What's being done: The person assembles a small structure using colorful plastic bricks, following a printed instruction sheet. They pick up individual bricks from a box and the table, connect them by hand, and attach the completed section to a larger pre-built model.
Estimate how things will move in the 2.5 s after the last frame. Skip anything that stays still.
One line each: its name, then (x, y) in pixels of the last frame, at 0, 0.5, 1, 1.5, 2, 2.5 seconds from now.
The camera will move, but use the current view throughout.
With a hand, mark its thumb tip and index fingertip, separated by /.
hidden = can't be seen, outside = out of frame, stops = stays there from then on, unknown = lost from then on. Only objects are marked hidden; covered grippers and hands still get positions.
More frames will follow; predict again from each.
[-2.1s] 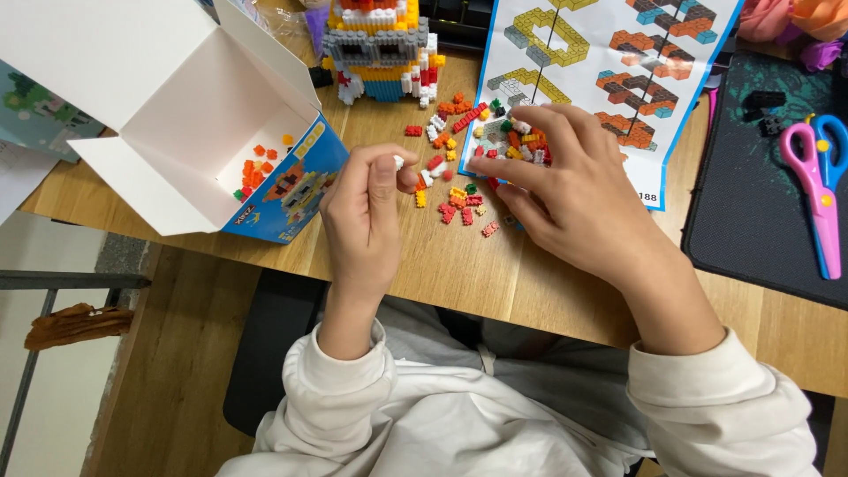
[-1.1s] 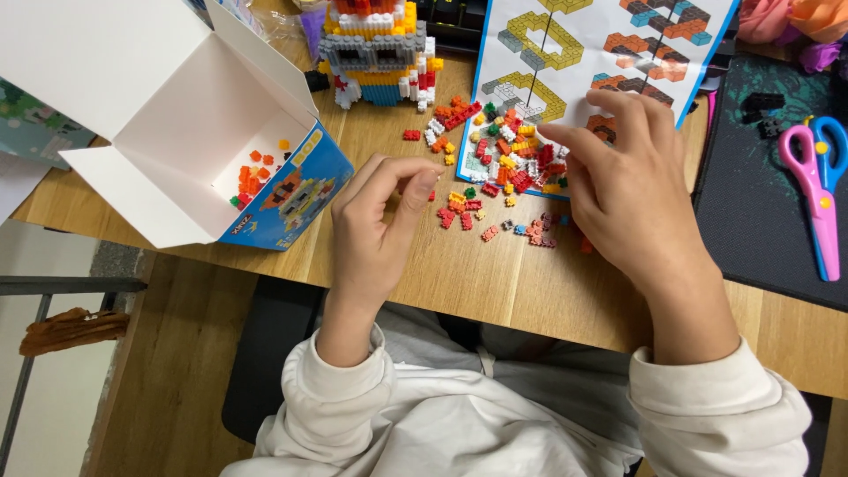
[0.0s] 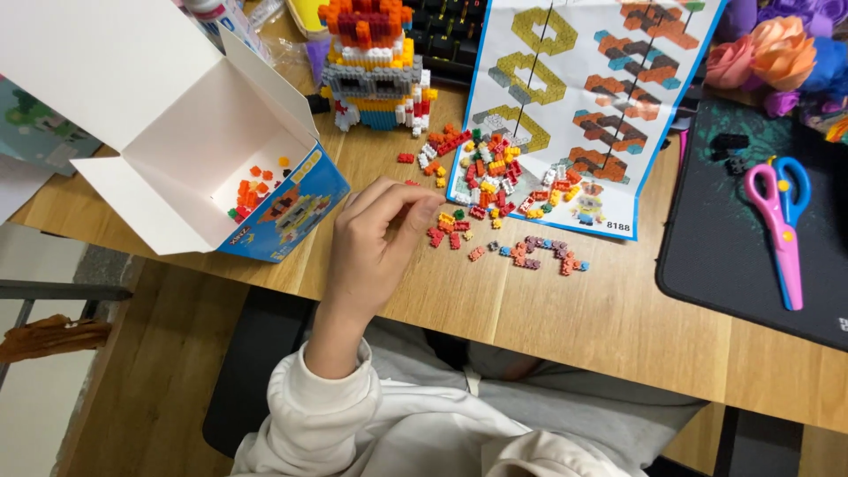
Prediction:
small white brick: hidden hidden hidden (442, 215) (407, 188) (388, 185)
left hand: (434, 201)/(442, 203) (432, 200)/(441, 200) (439, 205)/(443, 202) (459, 225)/(442, 212) (402, 193)/(411, 185) (390, 194)/(392, 181)

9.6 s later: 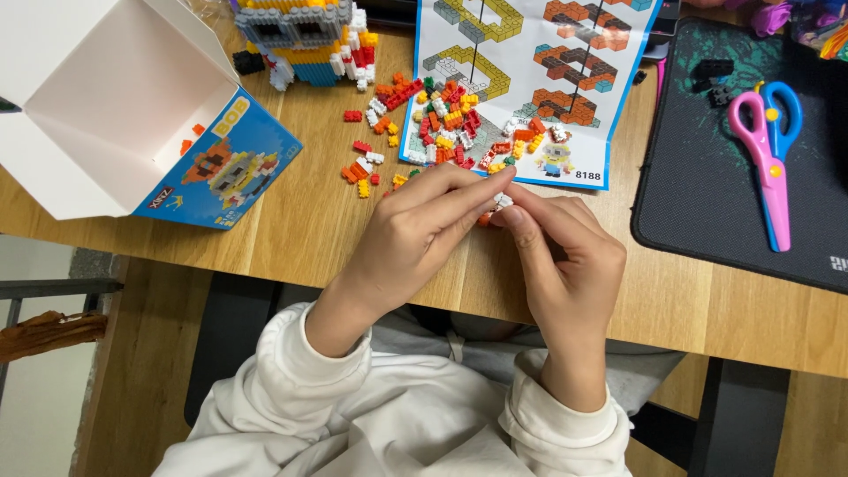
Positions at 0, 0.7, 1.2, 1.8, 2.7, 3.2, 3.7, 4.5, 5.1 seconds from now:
small white brick: (500, 199) (498, 200) (493, 200) (496, 205) (495, 211) (494, 214) stops
left hand: (486, 206)/(511, 170) (488, 203)/(518, 168) (489, 209)/(508, 169) (488, 209)/(513, 184) (488, 220)/(513, 200) (486, 223)/(498, 183) (493, 228)/(497, 187) (491, 232)/(497, 180) (492, 230)/(499, 174)
right hand: (511, 208)/(506, 182) (503, 211)/(503, 192) (501, 215)/(499, 192) (502, 216)/(502, 196) (517, 220)/(521, 215) (512, 217)/(509, 214) (512, 220)/(507, 214) (511, 225)/(508, 222) (514, 221)/(508, 222)

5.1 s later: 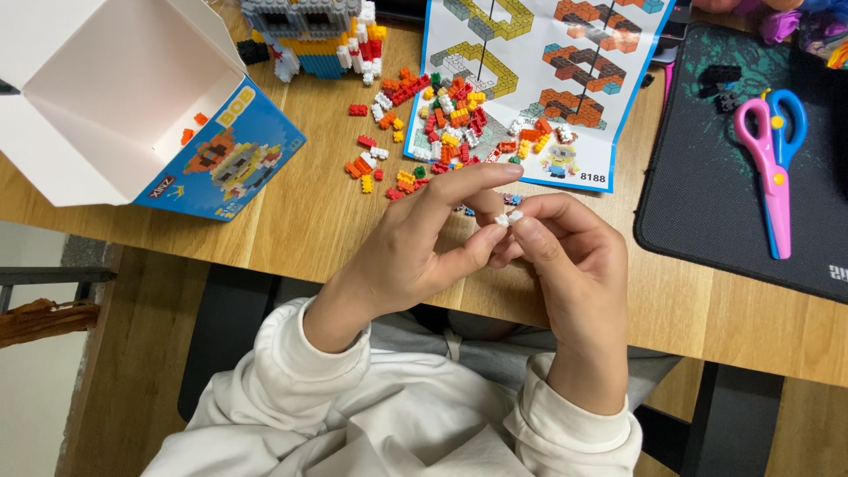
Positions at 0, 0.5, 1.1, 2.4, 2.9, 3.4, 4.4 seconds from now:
small white brick: (502, 220) (499, 223) (514, 193) (511, 246) (529, 239) (529, 220) (525, 223)
small white brick: (515, 216) (513, 219) (526, 207) (524, 247) (539, 241) (539, 225) (537, 227)
left hand: (499, 229)/(509, 172) (496, 234)/(505, 173) (512, 208)/(518, 139) (504, 256)/(514, 220) (517, 243)/(519, 209) (522, 224)/(530, 216) (518, 227)/(517, 225)
right hand: (520, 221)/(514, 221) (517, 228)/(517, 225) (525, 213)/(529, 211) (525, 258)/(521, 237) (540, 248)/(533, 233) (537, 236)/(544, 211) (543, 235)/(532, 223)

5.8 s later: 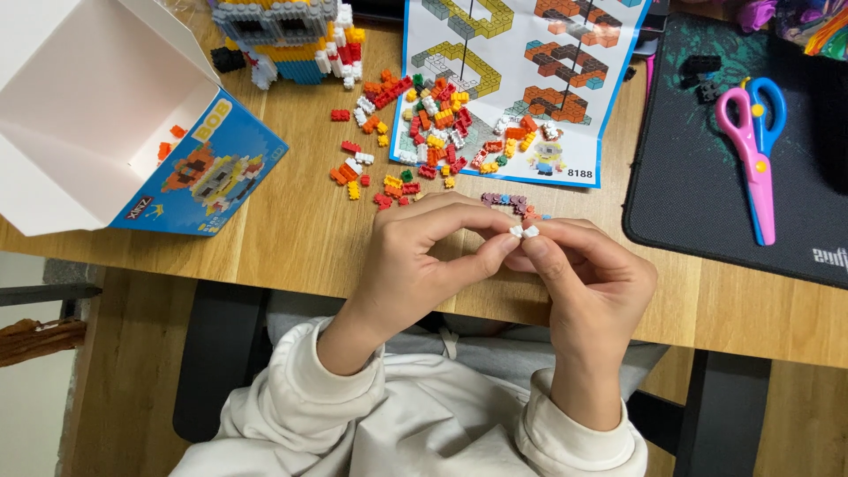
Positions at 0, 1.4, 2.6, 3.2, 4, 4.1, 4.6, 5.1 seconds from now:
small white brick: (531, 232) (528, 243) (516, 241) stops
right hand: (529, 239)/(531, 229) (533, 249)/(528, 245) (520, 249)/(518, 240) stops

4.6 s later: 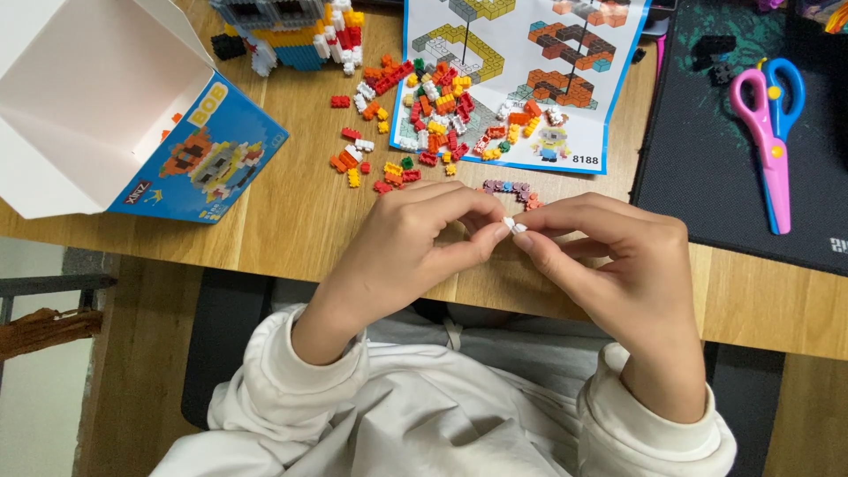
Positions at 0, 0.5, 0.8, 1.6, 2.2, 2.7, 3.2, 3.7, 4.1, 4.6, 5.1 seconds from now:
small white brick: (509, 223) (509, 222) (511, 224) (513, 242) (505, 238) (512, 240) (527, 242) (507, 236) (502, 220) stops
small white brick: (519, 228) (520, 226) (521, 230) (526, 248) (516, 246) (523, 243) (536, 240) (510, 228) (503, 213) stops
left hand: (505, 232)/(499, 226) (506, 230)/(500, 219) (505, 230)/(499, 220) (507, 248)/(504, 237) (497, 245)/(502, 231) (500, 245)/(504, 235) (501, 259)/(492, 238) (481, 220)/(485, 195) (479, 208)/(479, 197) stops
right hand: (522, 236)/(520, 224) (522, 233)/(520, 224) (520, 237)/(521, 230) (517, 255)/(531, 242) (511, 253)/(524, 243) (515, 249)/(529, 240) (536, 250)/(536, 237) (509, 246)/(515, 217) (502, 225)/(505, 195) stops

